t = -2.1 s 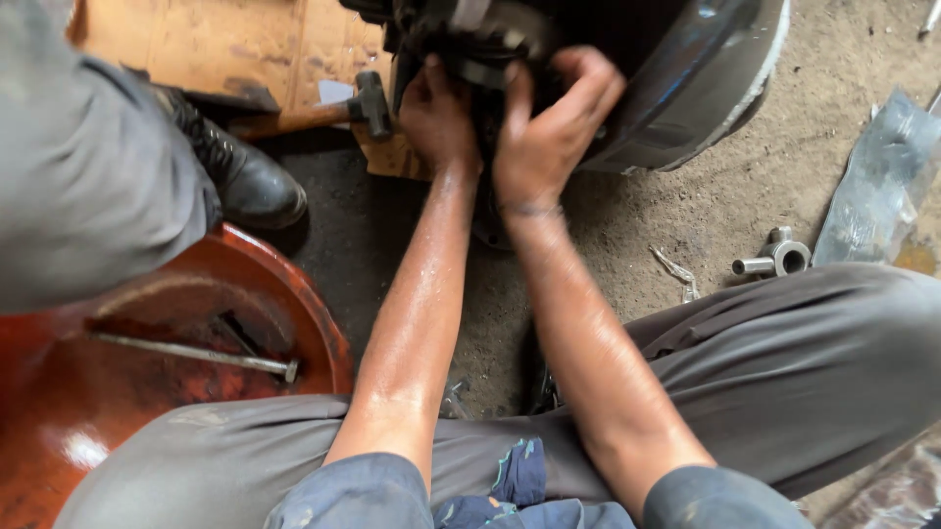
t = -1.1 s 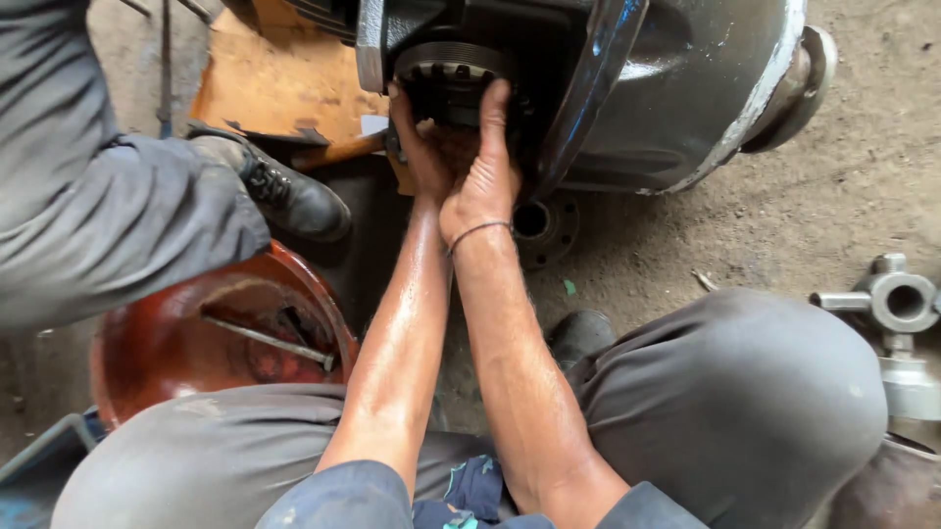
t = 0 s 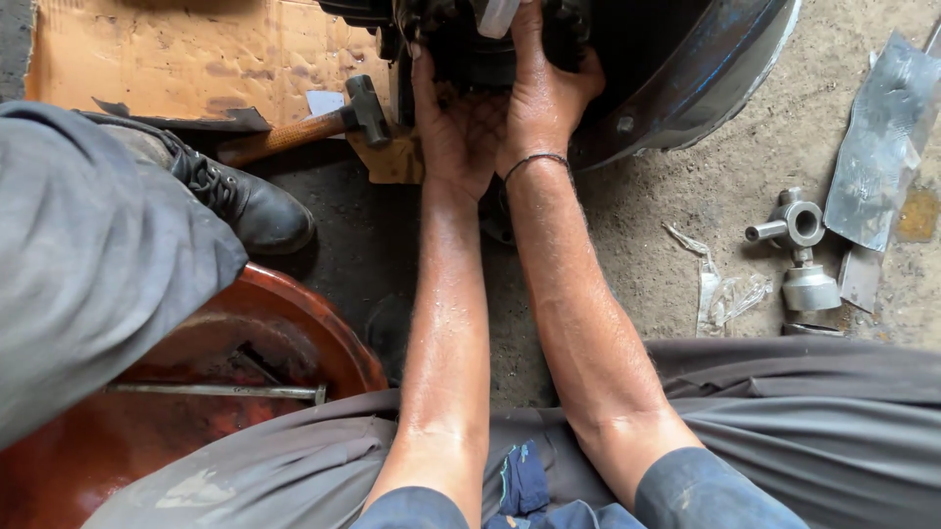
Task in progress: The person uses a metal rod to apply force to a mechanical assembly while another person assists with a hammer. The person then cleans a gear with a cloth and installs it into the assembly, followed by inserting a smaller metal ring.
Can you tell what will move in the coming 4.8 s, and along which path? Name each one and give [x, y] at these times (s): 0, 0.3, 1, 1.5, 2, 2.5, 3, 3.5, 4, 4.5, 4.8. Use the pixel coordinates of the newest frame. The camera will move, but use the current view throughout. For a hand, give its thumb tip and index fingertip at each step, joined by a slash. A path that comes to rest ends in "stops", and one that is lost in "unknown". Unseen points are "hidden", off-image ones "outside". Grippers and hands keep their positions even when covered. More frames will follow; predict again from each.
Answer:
notched threaded metal ring: [507, 21] [509, 23] [505, 18] [527, 20] [525, 21] [512, 27] [508, 16] [525, 23] [530, 24] stops
left hand: [418, 65]/[499, 71] [413, 62]/[491, 55] [408, 74]/[461, 47] [481, 69]/[542, 47] [429, 51]/[466, 60] [467, 68]/[469, 91] [453, 74]/[455, 84] [443, 60]/[443, 74] [458, 58]/[451, 66] [456, 67]/[457, 76] [449, 49]/[431, 45]
right hand: [520, 13]/[584, 39] [522, 18]/[557, 22] [493, 25]/[599, 46] [452, 31]/[608, 39] [559, 24]/[557, 18] [542, 20]/[541, 11] [588, 37]/[546, 14] [616, 59]/[505, 57] [611, 64]/[516, 47] [606, 55]/[521, 61] [605, 68]/[491, 53]

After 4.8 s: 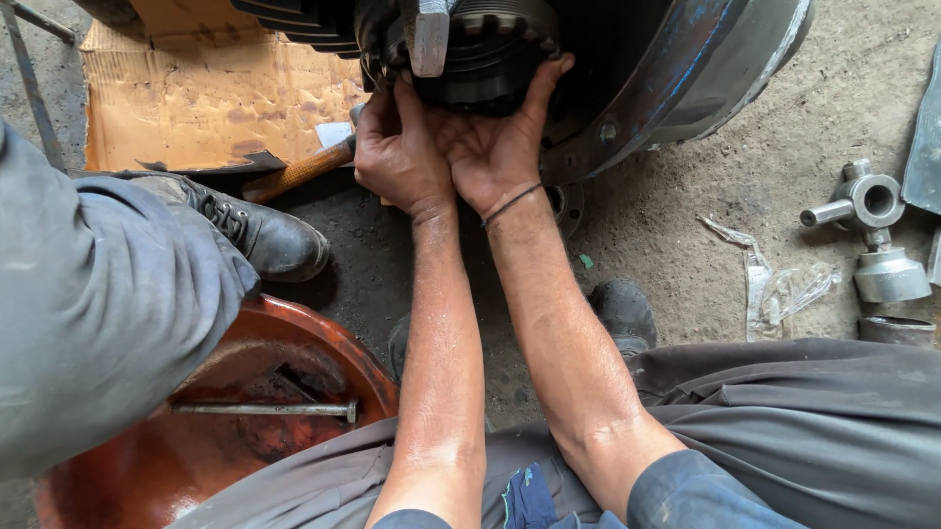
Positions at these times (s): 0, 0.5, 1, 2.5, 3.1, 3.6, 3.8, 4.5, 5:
notched threaded metal ring: [485, 41] [477, 40] [483, 34] [477, 45] [466, 52] [460, 51] [470, 38] [491, 54] [476, 53]
left hand: [397, 78]/[384, 75] [397, 75]/[396, 91] [406, 70]/[385, 78] [429, 90]/[427, 120] [477, 96]/[491, 116] [483, 99]/[502, 111] [457, 92]/[469, 105] [440, 88]/[447, 116] [438, 58]/[412, 51]
right hand: [563, 74]/[455, 69] [556, 79]/[520, 68] [523, 49]/[470, 61] [452, 46]/[528, 55] [385, 73]/[542, 31] [491, 53]/[536, 19] [529, 53]/[545, 31] [515, 94]/[498, 118] [512, 99]/[505, 112]

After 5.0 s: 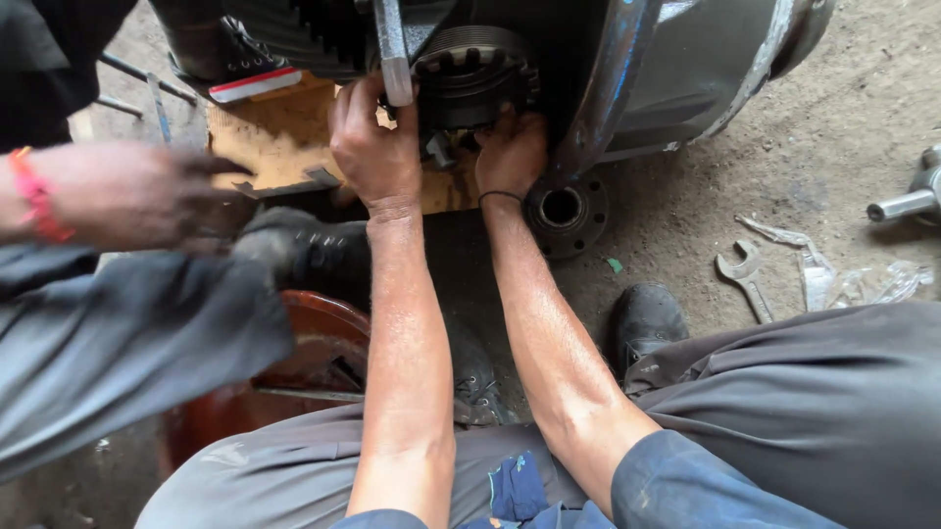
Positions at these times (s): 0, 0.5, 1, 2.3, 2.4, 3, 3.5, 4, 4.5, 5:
notched threaded metal ring: [470, 71] [480, 76] [479, 71] [477, 84] [482, 108] [504, 167] [520, 158] stops
left hand: [407, 76]/[384, 73] [410, 95]/[387, 94] [410, 86]/[389, 83] [410, 110]/[384, 112] [427, 116]/[413, 112] [379, 96]/[394, 98] [423, 178]/[420, 128] [492, 172]/[492, 157] stops
right hand: [507, 105]/[505, 119] [520, 96]/[520, 101] [518, 99]/[518, 102] [504, 114]/[506, 121] [497, 121]/[515, 122] [502, 161]/[487, 170] [492, 159]/[480, 165] [500, 165]/[482, 166] [507, 173]/[487, 171] [504, 173]/[485, 171]

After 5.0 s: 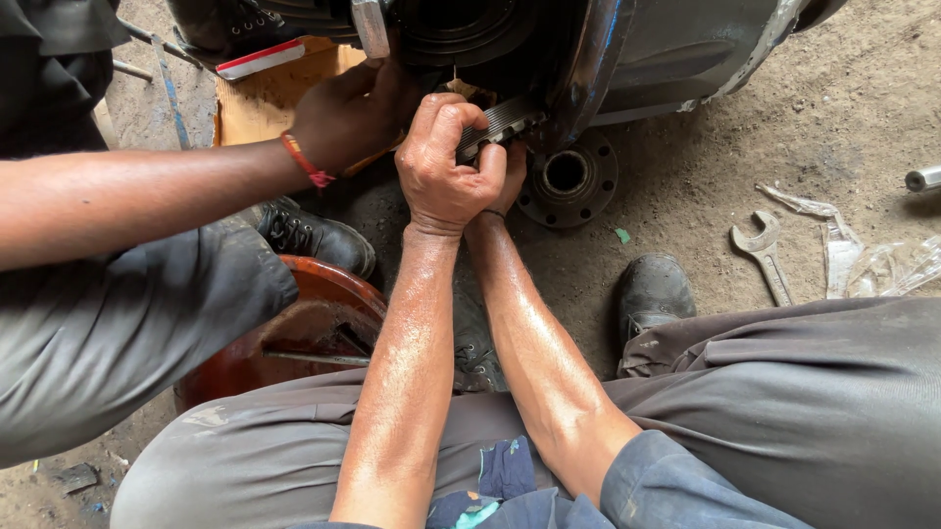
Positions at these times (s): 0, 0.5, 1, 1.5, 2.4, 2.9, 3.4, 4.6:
notched threaded metal ring: [500, 123] [501, 124] [501, 122] [487, 112] [463, 32] [469, 26] stops
left hand: [477, 139]/[477, 118] [476, 138]/[477, 120] [477, 138]/[476, 121] [462, 118]/[457, 99] [347, 82]/[321, 68] [508, 62]/[476, 5] outside/[521, 36] [405, 129]/[494, 75]
right hand: [509, 138]/[488, 136] [511, 137]/[489, 133] [513, 139]/[489, 138] [492, 128]/[498, 120] [506, 78]/[523, 63] [506, 158]/[492, 157] [664, 185]/[637, 182] [778, 93]/[740, 86]

